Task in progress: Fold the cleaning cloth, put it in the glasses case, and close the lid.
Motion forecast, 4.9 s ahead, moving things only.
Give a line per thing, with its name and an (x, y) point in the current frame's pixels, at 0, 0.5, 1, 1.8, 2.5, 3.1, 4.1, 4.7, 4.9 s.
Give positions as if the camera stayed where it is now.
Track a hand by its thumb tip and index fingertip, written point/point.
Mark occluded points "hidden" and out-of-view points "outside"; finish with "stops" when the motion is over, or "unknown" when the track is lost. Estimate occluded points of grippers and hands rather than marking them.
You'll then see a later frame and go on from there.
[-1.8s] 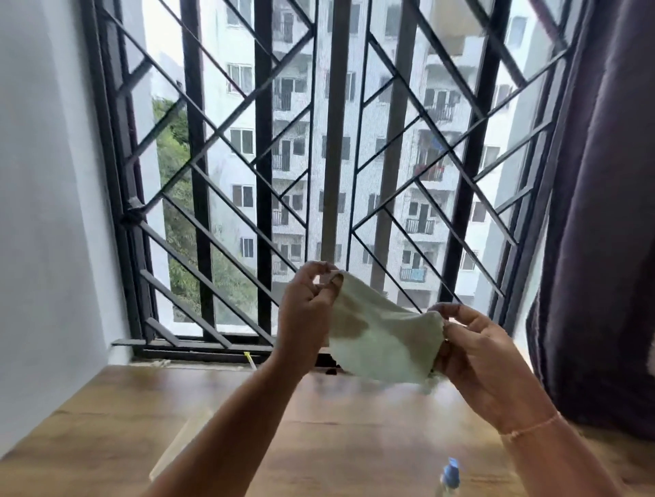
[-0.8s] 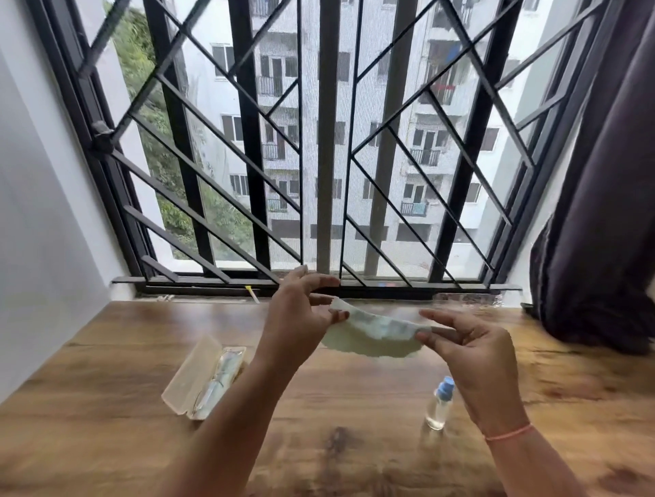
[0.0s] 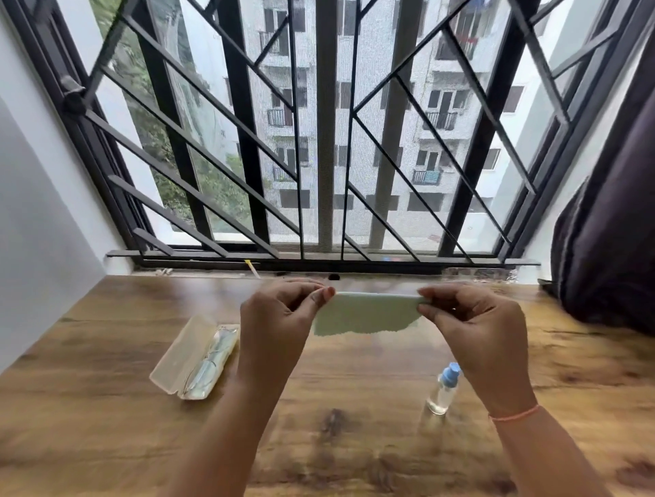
pale green cleaning cloth: (369, 313) (367, 315) (350, 305) (340, 311) (338, 314) (351, 331) (346, 328) stops
left hand: (327, 295)/(329, 287) (317, 299)/(326, 286) (288, 284)/(302, 273) (298, 282)/(299, 273) (333, 269)/(348, 271) (328, 329)/(333, 323) (314, 319)/(311, 280) (326, 329)/(310, 274) (325, 327)/(311, 279)
right hand: (421, 308)/(423, 285) (424, 297)/(416, 279) (400, 292)/(386, 286) (369, 288)/(373, 280) (332, 302)/(354, 262) (361, 308)/(362, 287) (377, 322)/(368, 285) (356, 342)/(356, 325) (356, 336)/(354, 324)

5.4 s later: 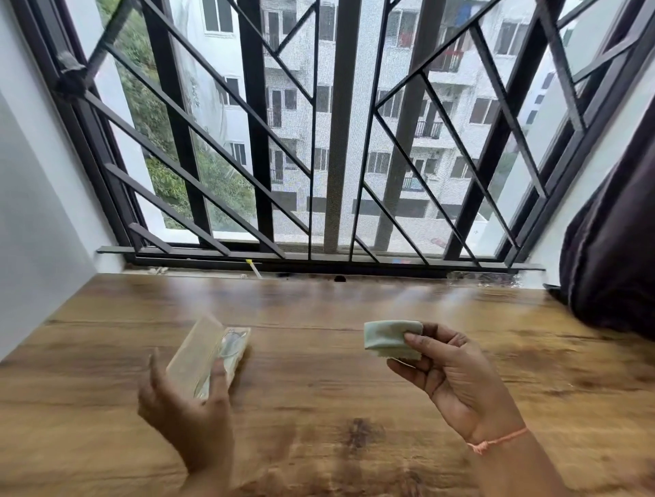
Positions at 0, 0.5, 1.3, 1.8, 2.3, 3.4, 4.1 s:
pale green cleaning cloth: (392, 339) (390, 341) (397, 359) (355, 397) (341, 388) (347, 393) (347, 393)
translucent cream glasses case: (209, 361) (205, 364) (278, 368) (344, 403) (343, 403) (347, 405) (351, 408)
left hand: (220, 362)/(166, 361) (189, 379)/(133, 384) (250, 363)/(238, 345) (319, 377)/(282, 343) (317, 378)/(285, 344) (315, 379)/(289, 343) (301, 373)/(314, 372)
right hand: (405, 344)/(400, 332) (403, 345)/(398, 332) (411, 365)/(401, 351) (358, 403)/(360, 393) (349, 392)/(351, 384) (386, 377)/(381, 373) (409, 373)/(386, 375)

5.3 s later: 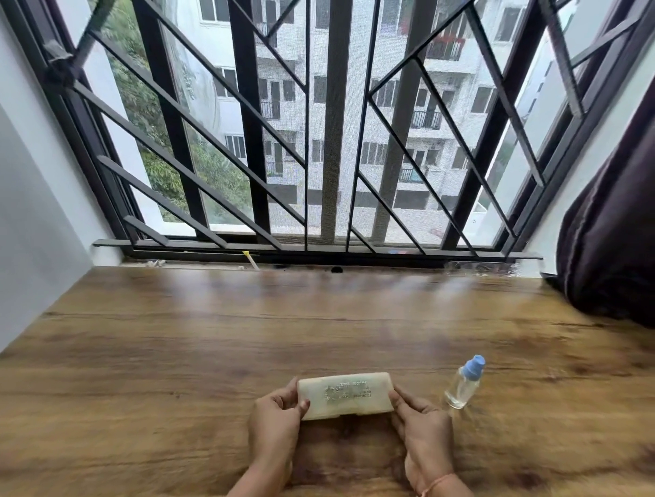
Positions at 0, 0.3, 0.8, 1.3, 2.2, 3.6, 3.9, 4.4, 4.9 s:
translucent cream glasses case: (346, 396) (346, 395) (347, 395) (346, 395) (261, 359) (206, 348) stops
left hand: (309, 405)/(305, 381) (307, 402)/(306, 381) (305, 402)/(303, 379) (307, 399)/(303, 377) (241, 388)/(225, 376) (202, 379)/(190, 380) (202, 381)/(180, 397) (461, 411)/(458, 359) (464, 403)/(475, 366)
right hand: (387, 396)/(389, 384) (388, 397)/(392, 390) (384, 399)/(393, 394) (385, 401)/(393, 395) (299, 340)/(292, 333) (231, 311)/(232, 311) (285, 275)/(284, 269) (514, 363)/(494, 341) (485, 406)/(451, 383)

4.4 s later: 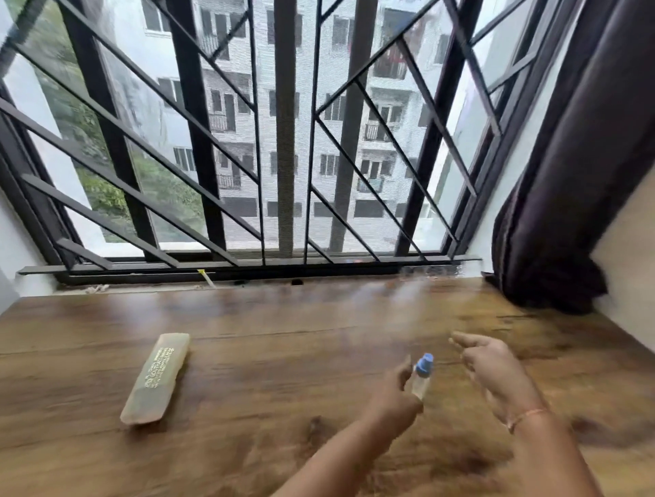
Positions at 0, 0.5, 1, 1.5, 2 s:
small clear spray bottle with blue cap: (421, 378) (419, 375) (278, 298) (204, 294) (202, 301)
left hand: (416, 408)/(411, 359) (418, 400)/(426, 364) (273, 318)/(290, 300) (190, 307)/(212, 296) (183, 316)/(214, 298)
right hand: (459, 357)/(440, 339) (437, 400)/(405, 383) (280, 315)/(271, 318) (218, 294)/(204, 298) (219, 302)/(206, 299)

